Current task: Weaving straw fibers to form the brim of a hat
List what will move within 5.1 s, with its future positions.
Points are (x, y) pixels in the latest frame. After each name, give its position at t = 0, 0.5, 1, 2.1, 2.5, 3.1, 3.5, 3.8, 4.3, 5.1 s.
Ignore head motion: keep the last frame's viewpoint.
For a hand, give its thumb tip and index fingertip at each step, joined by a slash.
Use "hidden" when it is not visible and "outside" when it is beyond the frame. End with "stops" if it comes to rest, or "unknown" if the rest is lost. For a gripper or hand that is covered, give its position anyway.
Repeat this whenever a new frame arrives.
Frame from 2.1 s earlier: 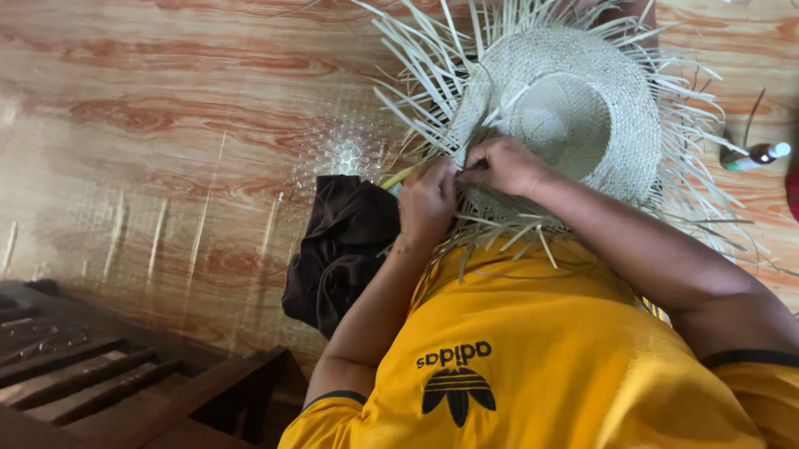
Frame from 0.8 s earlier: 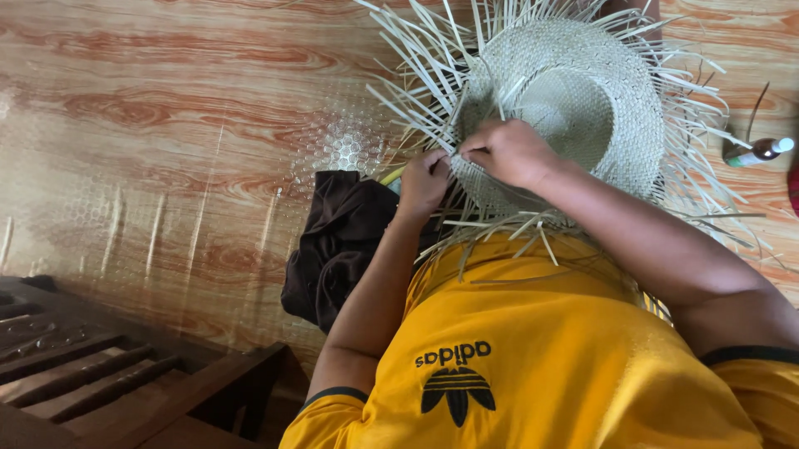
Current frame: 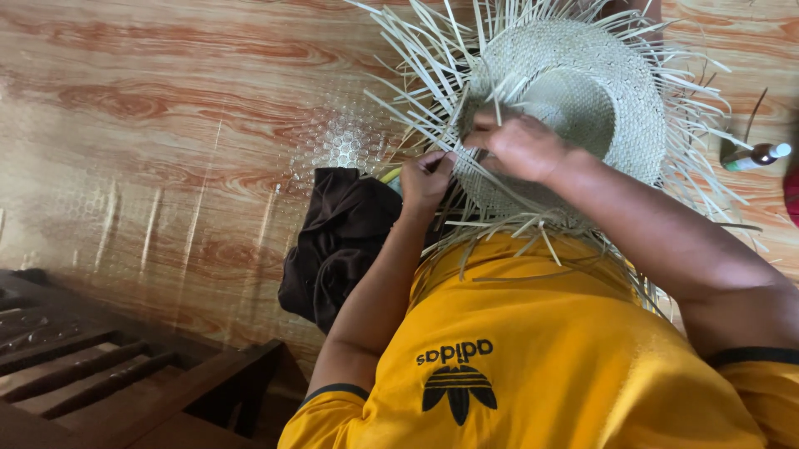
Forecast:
left hand: (456, 152)/(454, 150) (449, 163)/(453, 162) (456, 157)/(454, 153) (458, 157)/(453, 156) (453, 151)/(452, 149) (465, 158)/(451, 156) (463, 156)/(452, 155) (465, 152)/(455, 154) (454, 151)/(450, 159) (452, 135)/(448, 154)
right hand: (486, 168)/(472, 151) (455, 159)/(450, 155) (452, 148)/(448, 150) (447, 146)/(449, 143) (464, 155)/(464, 153) (463, 152)/(465, 153) (452, 152)/(463, 151) (476, 99)/(489, 134) (460, 177)/(469, 167) (463, 178)/(474, 171)

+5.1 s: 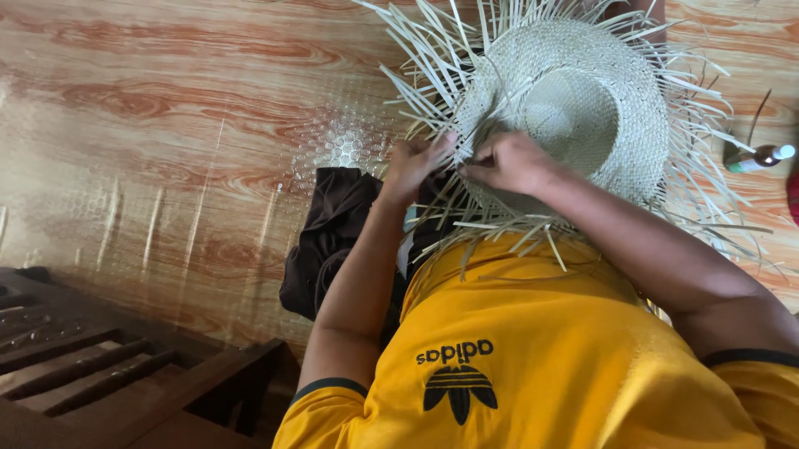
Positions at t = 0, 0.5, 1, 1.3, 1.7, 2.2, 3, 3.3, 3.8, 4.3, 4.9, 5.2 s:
left hand: (454, 136)/(450, 155) (446, 160)/(449, 158) (448, 157)/(452, 155) (453, 153)/(450, 148) (454, 156)/(448, 152) (450, 157)/(452, 157) (452, 153)/(450, 152) (457, 145)/(454, 140) (460, 150)/(454, 146) (461, 146)/(456, 145) (469, 157)/(451, 155) (471, 158)/(450, 153)
right hand: (465, 179)/(476, 173) (475, 164)/(474, 157) (467, 152)/(466, 148) (469, 141)/(471, 134) (470, 164)/(465, 160) (471, 164)/(468, 164) (457, 156)/(456, 154) (473, 153)/(464, 157) (442, 135)/(442, 133) (477, 170)/(473, 172) (454, 116)/(453, 131) (465, 153)/(460, 152)

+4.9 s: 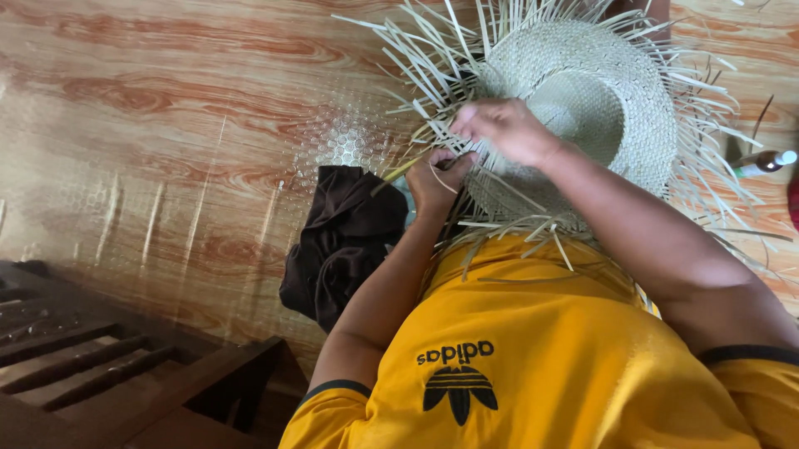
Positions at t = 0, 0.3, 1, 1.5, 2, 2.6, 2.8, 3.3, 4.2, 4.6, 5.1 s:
left hand: (472, 158)/(455, 156) (475, 158)/(454, 154) (463, 164)/(456, 160) (472, 155)/(461, 153) (463, 154)/(457, 153) (454, 144)/(450, 154) (462, 143)/(458, 147) (452, 161)/(454, 156) (450, 160)/(458, 161) (458, 152)/(455, 151) (457, 153)/(456, 156)
right hand: (459, 116)/(458, 132) (469, 154)/(464, 152) (454, 155)/(459, 155) (492, 92)/(492, 132) (464, 188)/(466, 141) (462, 185)/(458, 137) (464, 182)/(460, 135) (457, 179)/(462, 171) (469, 156)/(466, 155) (488, 122)/(494, 117) (479, 162)/(480, 152)

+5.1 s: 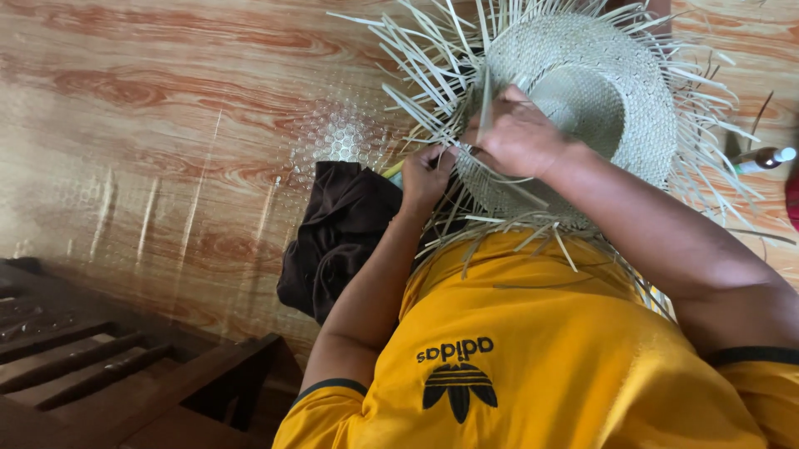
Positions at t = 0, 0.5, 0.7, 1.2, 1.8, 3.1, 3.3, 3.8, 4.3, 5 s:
left hand: (455, 148)/(455, 152) (455, 153)/(452, 153) (457, 148)/(462, 148) (455, 149)/(454, 148) (462, 144)/(459, 143) (469, 143)/(457, 143) (472, 142)/(457, 147) (469, 145)/(456, 145) (460, 149)/(456, 149) (455, 134)/(450, 155)
right hand: (478, 157)/(479, 148) (453, 151)/(451, 147) (472, 157)/(473, 155) (447, 136)/(451, 135) (469, 145)/(471, 144) (462, 103)/(455, 95) (473, 120)/(477, 120) (468, 138)/(468, 141) (464, 144)/(466, 143) (477, 121)/(467, 124)

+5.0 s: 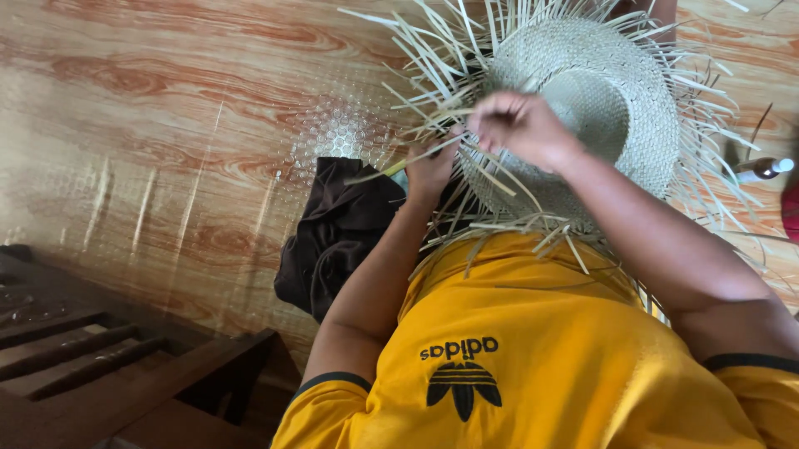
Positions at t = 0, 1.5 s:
left hand: (458, 133)/(453, 154) (462, 145)/(458, 138)
right hand: (483, 120)/(473, 123) (483, 146)/(477, 133)

